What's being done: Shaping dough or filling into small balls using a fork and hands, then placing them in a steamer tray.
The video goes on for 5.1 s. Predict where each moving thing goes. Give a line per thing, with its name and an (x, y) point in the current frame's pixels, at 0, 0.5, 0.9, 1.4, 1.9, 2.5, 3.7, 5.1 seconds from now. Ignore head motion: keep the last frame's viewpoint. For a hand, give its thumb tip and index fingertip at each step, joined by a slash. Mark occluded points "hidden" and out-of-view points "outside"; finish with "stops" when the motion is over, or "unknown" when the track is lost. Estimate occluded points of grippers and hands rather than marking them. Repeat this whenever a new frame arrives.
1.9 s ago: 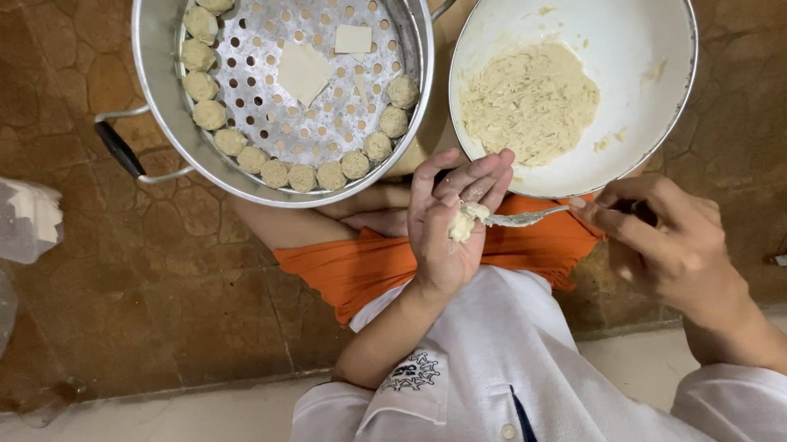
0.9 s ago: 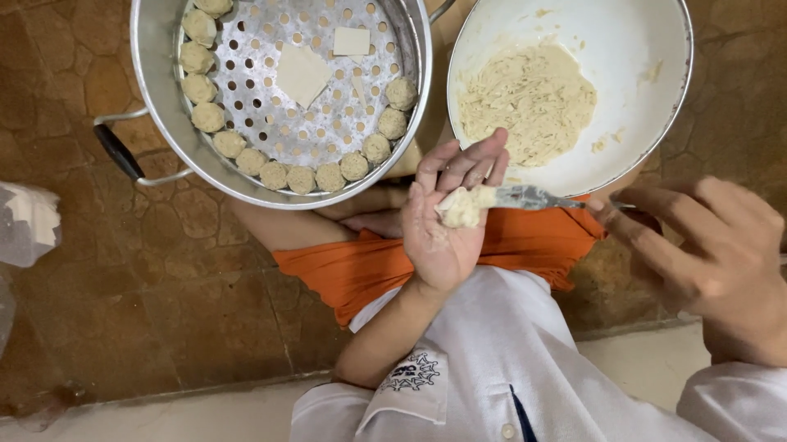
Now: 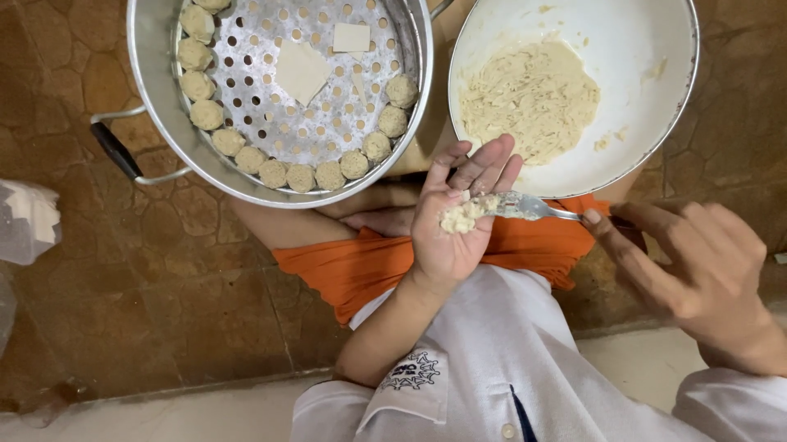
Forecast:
metal fork: (556, 212) (556, 214) (565, 204) (603, 140) (578, 134) (544, 138) (543, 133) (527, 114)
small lump of pale dough filling: (460, 217) (452, 212) (447, 205) (431, 188) (444, 184) (438, 181) (443, 181) (450, 186)
left hand: (460, 191)/(466, 147) (443, 176)/(449, 150) (424, 160)/(452, 136) (408, 148)/(431, 125) (427, 148)/(461, 115) (423, 142)/(456, 108) (426, 143)/(460, 109) (436, 150)/(456, 109)
right hand: (605, 219)/(604, 214) (613, 216)/(589, 209) (631, 209)/(608, 202) (649, 129)/(651, 138) (614, 125)/(618, 124) (583, 135)/(581, 144) (587, 129)/(587, 143) (571, 126)/(579, 132)

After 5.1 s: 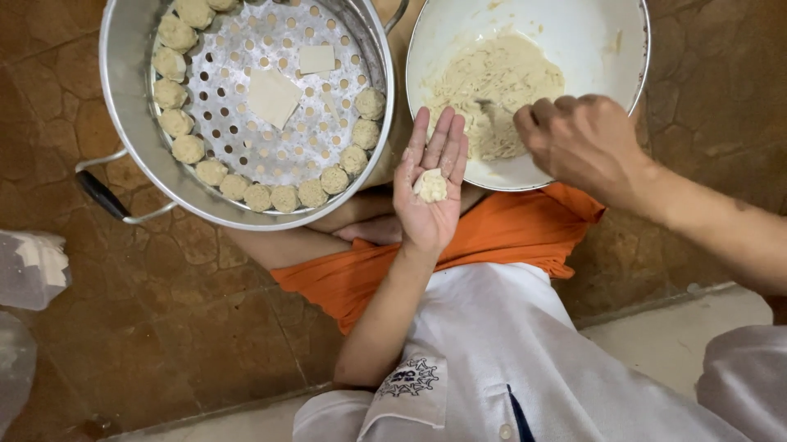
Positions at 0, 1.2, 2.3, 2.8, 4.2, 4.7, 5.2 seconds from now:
metal fork: (498, 107) (502, 106) (498, 125) (509, 135) (526, 72) (512, 94) (516, 123)
small lump of pale dough filling: (430, 187) (429, 189) (431, 189) (430, 192) (443, 193) (451, 192) (451, 191)
left hand: (411, 153)/(428, 110) (412, 158)/(427, 114) (412, 161)/(428, 115) (412, 162)/(426, 116) (428, 160)/(443, 117) (435, 159)/(443, 115) (437, 161)/(443, 115)
right hand: (542, 114)/(552, 118) (543, 104)/(552, 121) (544, 131)/(532, 116) (546, 127)/(549, 126) (564, 80)/(577, 101) (553, 106)/(561, 115) (558, 126)/(565, 129)

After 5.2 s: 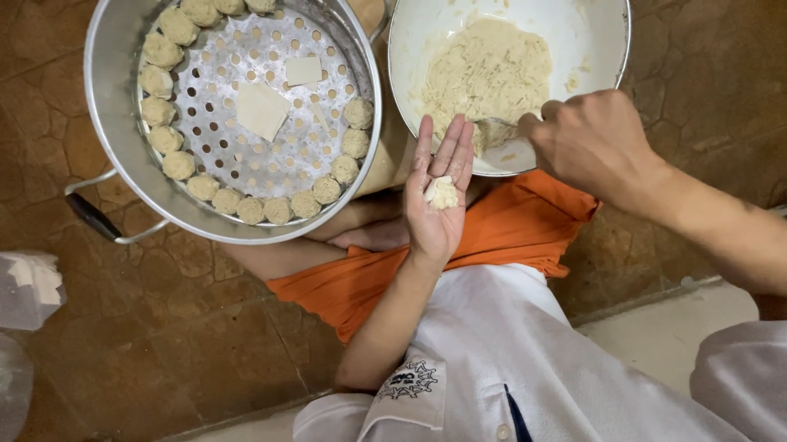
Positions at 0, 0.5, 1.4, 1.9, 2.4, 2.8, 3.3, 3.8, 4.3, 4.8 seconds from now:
metal fork: (503, 123) (500, 84) (511, 108) (495, 82) (490, 110) (498, 106) (494, 73) (487, 91) (510, 118) (502, 81)
right hand: (544, 123)/(551, 126) (545, 92)/(554, 109) (533, 98)/(558, 108) (514, 78)/(556, 107) (522, 111)/(535, 114) (528, 94)/(539, 110) (514, 71)/(552, 103) (520, 94)/(531, 102) (545, 111)/(548, 113) (526, 64)/(556, 98)

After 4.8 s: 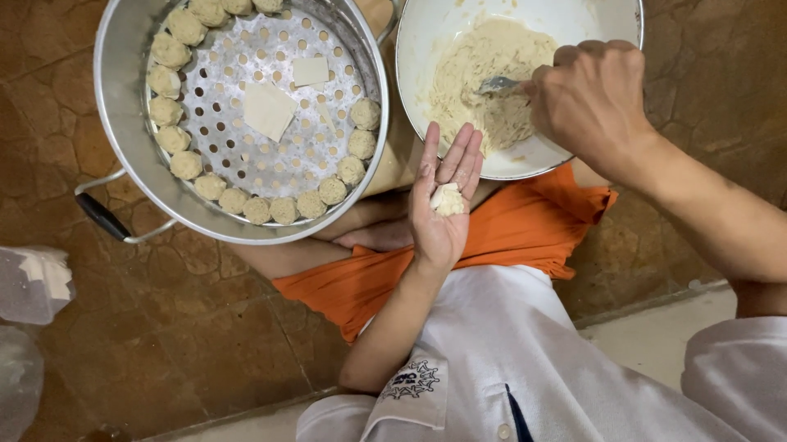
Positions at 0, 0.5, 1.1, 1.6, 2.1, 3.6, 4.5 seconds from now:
metal fork: (509, 83) (511, 75) (522, 134) (511, 114) (496, 93) (539, 64) (507, 114)
right hand: (533, 67)/(563, 101) (533, 73)/(566, 104) (532, 124)/(595, 141) (533, 104)/(564, 122) (517, 86)/(561, 107) (562, 64)/(597, 66) (525, 112)/(563, 127)

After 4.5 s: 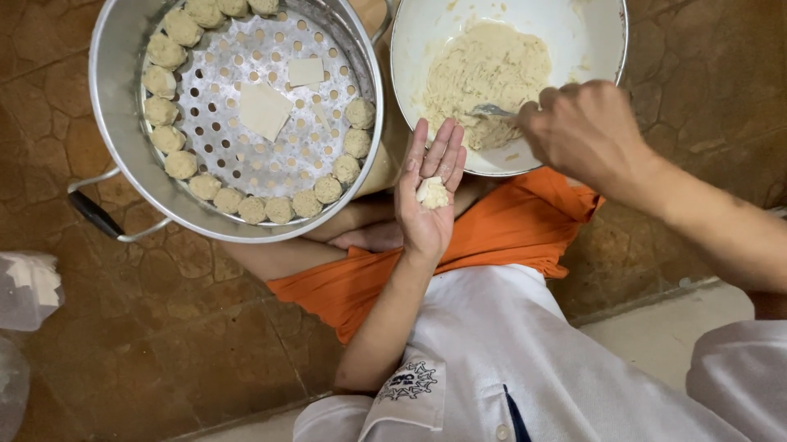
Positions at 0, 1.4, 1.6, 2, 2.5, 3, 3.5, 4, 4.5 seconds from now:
metal fork: (503, 113) (537, 82) (522, 95) (505, 114) (516, 138) (519, 118) (537, 106) (493, 66) (525, 74)
right hand: (521, 110)/(559, 126) (569, 81)/(599, 90) (554, 101)/(572, 110) (548, 132)/(551, 131) (558, 143)/(569, 155) (546, 104)/(582, 137) (567, 92)/(587, 92) (534, 72)/(534, 65) (570, 72)/(565, 76)

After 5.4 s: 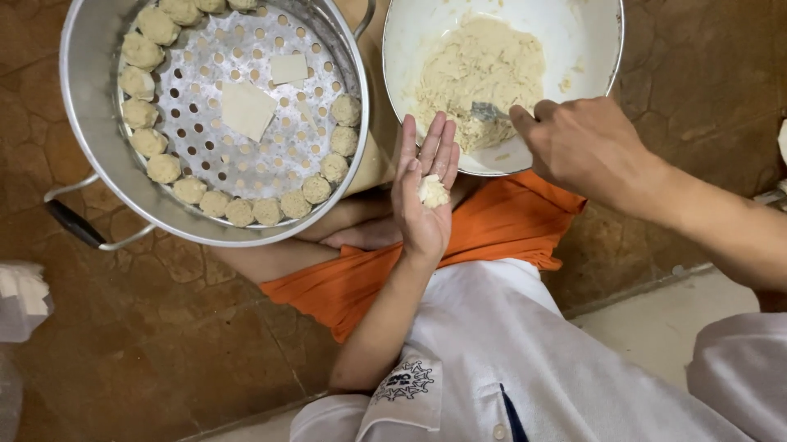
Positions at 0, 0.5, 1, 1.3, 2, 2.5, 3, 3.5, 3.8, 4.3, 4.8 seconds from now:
metal fork: (498, 114) (526, 123) (544, 111) (542, 109) (516, 131) (515, 106) (542, 78) (524, 123) (500, 99) (498, 21) (477, 55)
right hand: (547, 143)/(521, 107) (576, 144)/(560, 122) (600, 125)/(586, 111) (596, 122)/(587, 104) (567, 150)/(538, 112) (543, 85)/(559, 91) (570, 59)/(598, 61) (555, 108)/(568, 115) (517, 73)/(542, 75) (526, 10)/(527, 8) (494, 42)/(539, 64)

